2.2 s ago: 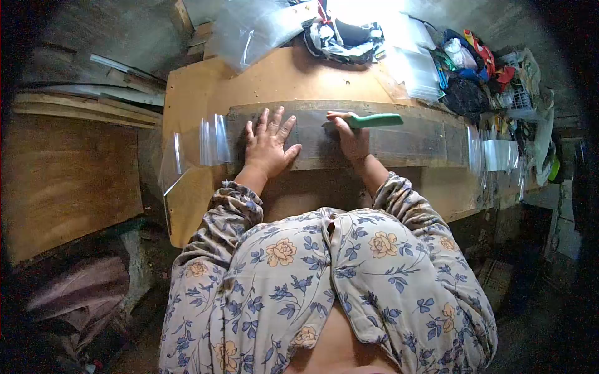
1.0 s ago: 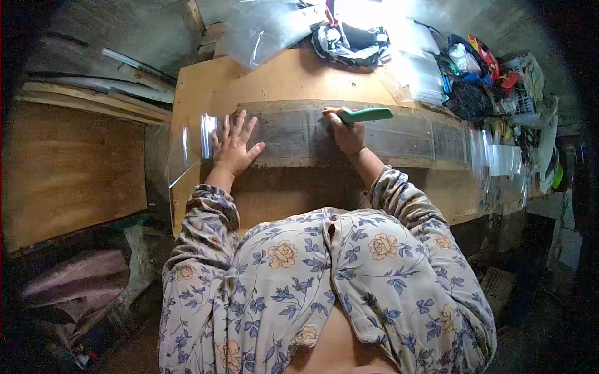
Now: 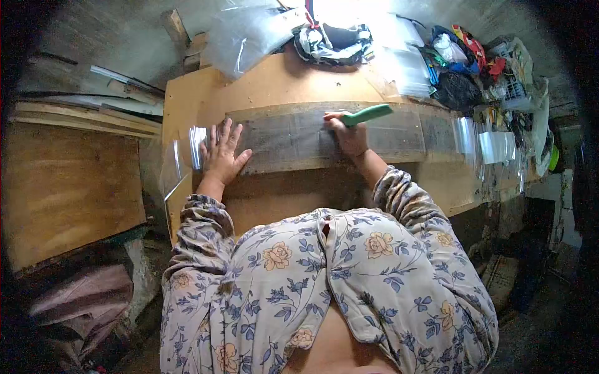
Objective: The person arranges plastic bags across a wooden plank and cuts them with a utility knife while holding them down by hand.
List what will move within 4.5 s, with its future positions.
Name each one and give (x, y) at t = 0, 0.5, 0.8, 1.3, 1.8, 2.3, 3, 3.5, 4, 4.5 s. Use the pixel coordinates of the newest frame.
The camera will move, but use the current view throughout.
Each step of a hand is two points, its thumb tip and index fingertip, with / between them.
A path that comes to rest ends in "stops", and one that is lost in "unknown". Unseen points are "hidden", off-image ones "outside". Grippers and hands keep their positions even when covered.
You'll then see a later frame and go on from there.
green utility knife: (360, 116) (339, 120) (335, 118) (356, 117) (359, 118) (356, 118) (347, 118) (362, 116) (356, 120) (475, 145)
long strip of clear plastic bags: (305, 137) (296, 139) (300, 138) (299, 138) (298, 138) (297, 138) (295, 138) (293, 138) (299, 137) (323, 134)
left hand: (248, 151)/(239, 124) (242, 145)/(232, 116) (293, 147)/(286, 119) unknown
right hand: (334, 120)/(329, 119) (310, 120)/(307, 118) (307, 118)/(304, 117) (329, 115)/(324, 114) (331, 121)/(327, 120) (327, 117)/(323, 116) (317, 118)/(314, 117) (336, 119)/(330, 118) (335, 121)/(329, 117) (466, 123)/(460, 118)

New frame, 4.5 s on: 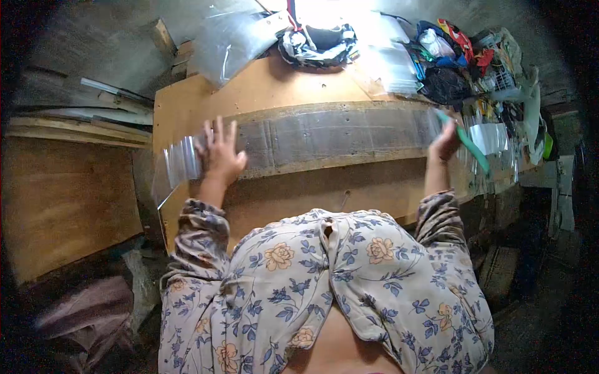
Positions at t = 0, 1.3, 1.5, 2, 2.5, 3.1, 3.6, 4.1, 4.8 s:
green utility knife: (463, 140) (344, 118) (345, 116) (344, 117) (334, 123) (339, 119) (340, 121) (343, 120) (338, 121)
long strip of clear plastic bags: (309, 138) hidden hidden (302, 137) (290, 141) (289, 142) (288, 142) (288, 141) (280, 142)
right hand: (453, 119)/(448, 114) (314, 120)/(310, 119) (316, 120)/(311, 119) (320, 121)/(315, 119) (305, 125)/(302, 124) (311, 123)/(306, 121) (317, 126)/(312, 124) (316, 120)/(313, 118) (310, 121)/(306, 119)

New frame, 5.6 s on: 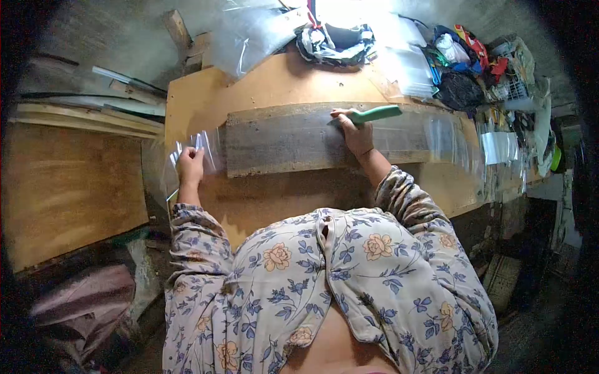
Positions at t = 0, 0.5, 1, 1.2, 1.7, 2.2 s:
green utility knife: (369, 115) (353, 119) (361, 116) (357, 120) (357, 119) (363, 118)
long strip of clear plastic bags: (290, 139) (285, 140) (286, 140) (285, 141) (276, 141) (277, 142)
left hand: (202, 148)/(197, 154) (190, 151)/(185, 157) (189, 151)/(185, 157) (190, 151)/(186, 157) (170, 159)/(166, 163) (171, 158)/(167, 163)
right hand: (342, 116)/(336, 114) (324, 121)/(320, 119) (335, 121)/(329, 119) (333, 124)/(327, 123) (329, 121)/(324, 119) (335, 119)/(329, 118)

